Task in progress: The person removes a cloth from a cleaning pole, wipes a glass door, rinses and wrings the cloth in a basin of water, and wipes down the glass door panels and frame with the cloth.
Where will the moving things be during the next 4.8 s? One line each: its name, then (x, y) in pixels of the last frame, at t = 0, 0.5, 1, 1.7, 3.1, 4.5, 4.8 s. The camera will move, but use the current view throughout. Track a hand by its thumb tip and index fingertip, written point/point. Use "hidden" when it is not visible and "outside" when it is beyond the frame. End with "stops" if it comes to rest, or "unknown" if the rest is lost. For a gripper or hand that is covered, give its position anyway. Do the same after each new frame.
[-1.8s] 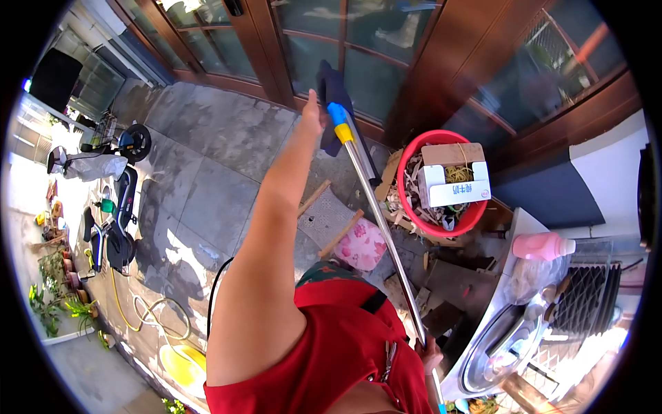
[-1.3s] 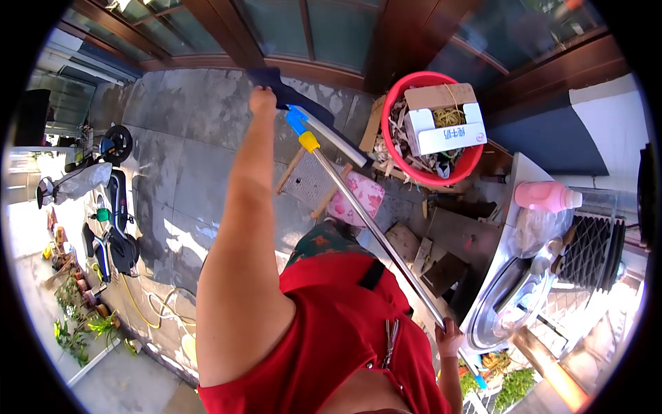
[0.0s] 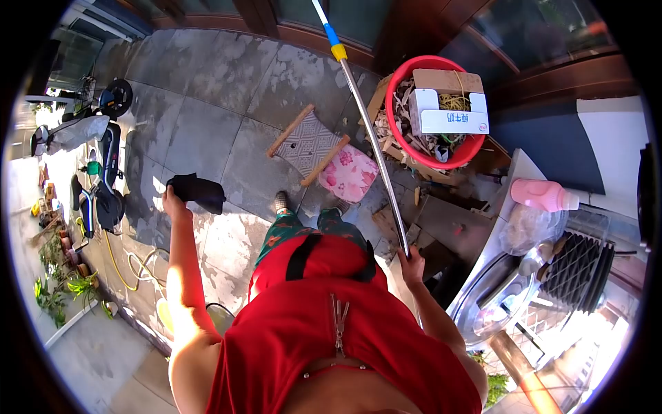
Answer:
dark blue cloth: (199, 191) (212, 146) (173, 127) (228, 22) (382, 47) (381, 66) (376, 70)
metal cleaning pole with blue and yellow fittings: (375, 148) (412, 182) (403, 187) (371, 151) (357, 176) (340, 184) (339, 190)
left hand: (167, 183)/(170, 182) (186, 135)/(189, 134) (155, 122)/(159, 121) (213, 13)/(217, 15) (386, 54)/(388, 55) (385, 67)/(386, 67) (381, 78)/(383, 78)
right hand: (398, 250)/(405, 256) (341, 283)/(336, 292) (353, 214)/(350, 223) (325, 156)/(333, 161) (323, 166)/(328, 171) (328, 176)/(326, 184) (324, 184)/(322, 192)

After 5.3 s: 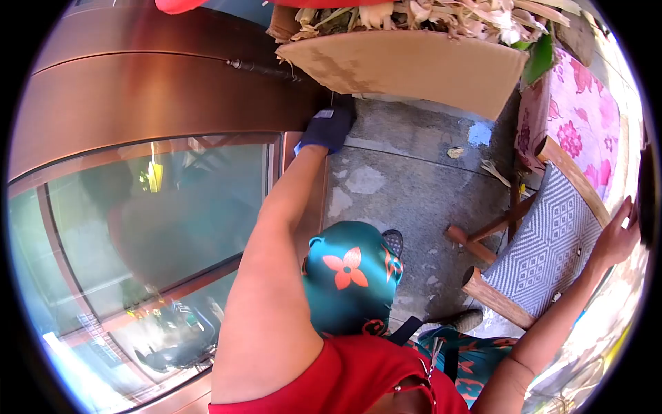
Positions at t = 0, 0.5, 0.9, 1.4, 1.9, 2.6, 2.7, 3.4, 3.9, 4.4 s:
dark blue cloth: (331, 126) (272, 144) (149, 81) (245, 47) (269, 63) (117, 14) hidden (196, 35) (290, 71) (322, 168)
metal cleaning pole with blue and yellow fittings: (638, 166) (637, 161) (638, 161) (637, 162) (636, 168) (631, 161) (622, 152) (621, 162) (622, 187) (629, 175)
left hand: (345, 121)/(343, 118) (215, 128)/(231, 123) (154, 51)/(142, 62) (299, 46)/(287, 39) (322, 51)/(319, 32) (121, 4)/outside unknown
right hand: (628, 199)/(637, 202) (631, 195)/(639, 193) (631, 196)/(639, 193) (627, 198)/(636, 196) (628, 198)/(636, 193) (624, 192)/(629, 188) (613, 199)/(622, 188) (618, 220)/(623, 188) (628, 220)/(632, 200) (624, 226)/(628, 193)

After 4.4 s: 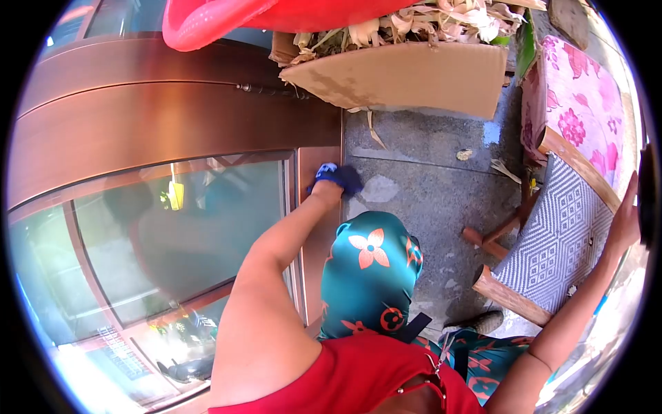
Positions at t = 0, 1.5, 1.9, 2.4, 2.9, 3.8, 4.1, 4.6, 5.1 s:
dark blue cloth: (337, 179) (290, 191) (203, 164) (298, 165) (308, 302) (332, 217) (330, 305) (325, 149) (328, 281)
metal cleaning pole with blue and yellow fittings: (636, 155) (618, 274) (619, 273) (618, 273) (625, 260) hidden hidden hidden hidden
left hand: (337, 190)/(338, 185) (287, 190)/(289, 179) (205, 178)/(199, 156) (301, 182)/(301, 167) (311, 317)/(314, 304) (333, 242)/(332, 239) (332, 320)/(333, 319) (331, 168)/(336, 152) (327, 298)/(327, 296)
right hand: (636, 210)/(637, 174) (631, 173)/(637, 162) (630, 167)/(634, 157) (633, 171)/(637, 157) unknown

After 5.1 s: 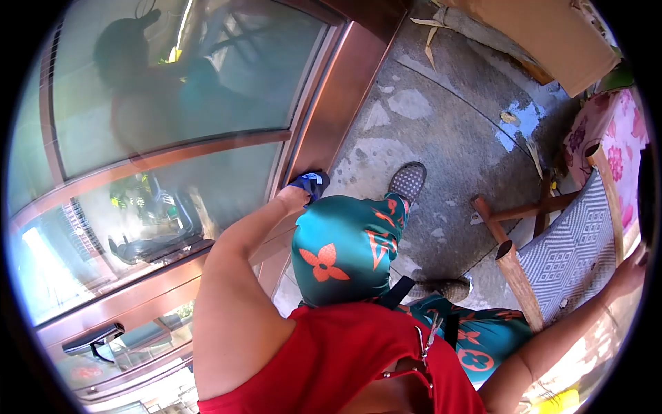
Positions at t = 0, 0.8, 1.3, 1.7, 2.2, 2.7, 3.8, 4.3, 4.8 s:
dark blue cloth: (311, 184) (274, 220) (293, 158) (337, 24) hidden outside outside hidden hidden
metal cleaning pole with blue and yellow fittings: hidden (638, 202) (634, 184) hidden hidden hidden hidden hidden hidden
left hand: (304, 203)/(305, 201) (275, 231)/(284, 217) (287, 187)/(302, 169) (338, 47)/(351, 33) unknown

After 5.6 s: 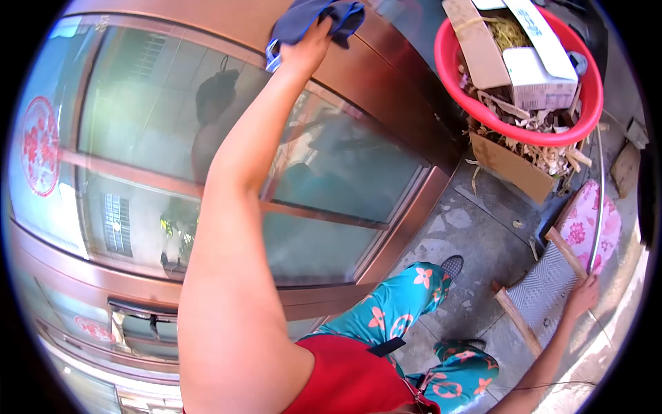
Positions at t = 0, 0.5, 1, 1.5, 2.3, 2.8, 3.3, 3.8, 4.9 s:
dark blue cloth: (313, 23) (287, 223) (170, 184) (193, 220) (246, 256) (75, 268) (229, 304) (234, 303) (216, 335)
metal cleaning pole with blue and yellow fittings: (598, 236) (512, 405) stops
left hand: (327, 35)/(328, 23) (294, 238)/(292, 218) (150, 241)/(136, 203) (172, 307)/(163, 293) (226, 398)/(228, 395) (229, 375)/(233, 371) outside/(276, 412) outside/(295, 413) outside/(344, 411)
right hand: (584, 281)/(595, 271) (422, 369)/(438, 357) (160, 160)/(179, 146) (181, 196)/(190, 190) (256, 257)/(259, 262) (86, 277)/(80, 284) (236, 310)/(239, 309) (239, 305)/(244, 311) (225, 338)/(220, 341)

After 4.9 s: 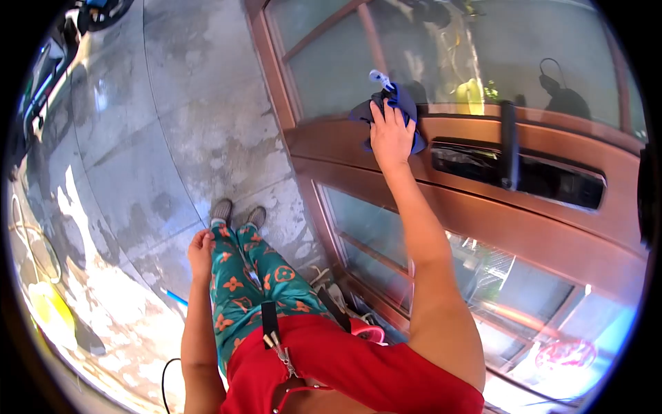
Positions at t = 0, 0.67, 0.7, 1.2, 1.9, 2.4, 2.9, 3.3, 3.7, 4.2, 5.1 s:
dark blue cloth: (391, 112) (459, 136) (462, 145) (563, 216) (535, 180) (613, 213) (457, 184) (547, 214) (487, 225) (115, 219) hidden
left hand: (207, 235)/(209, 230) (153, 209)/(158, 200) (152, 207)/(157, 198) (218, 177)/(225, 169) (288, 215)/(292, 206) (285, 211)/(286, 199) (213, 259)/(217, 249) (180, 296)/(182, 285) (97, 331)/(99, 322) (94, 369)/(94, 364) (117, 385)/(119, 382)
right hand: (376, 123)/(378, 103) (444, 142)/(448, 133) (445, 151)/(448, 141) (544, 212)/(570, 204) (506, 205)/(524, 181) (605, 210)/(624, 203) (441, 198)/(451, 175) (554, 215)/(573, 205) (438, 211)/(454, 186) (103, 208)/(108, 197) unknown

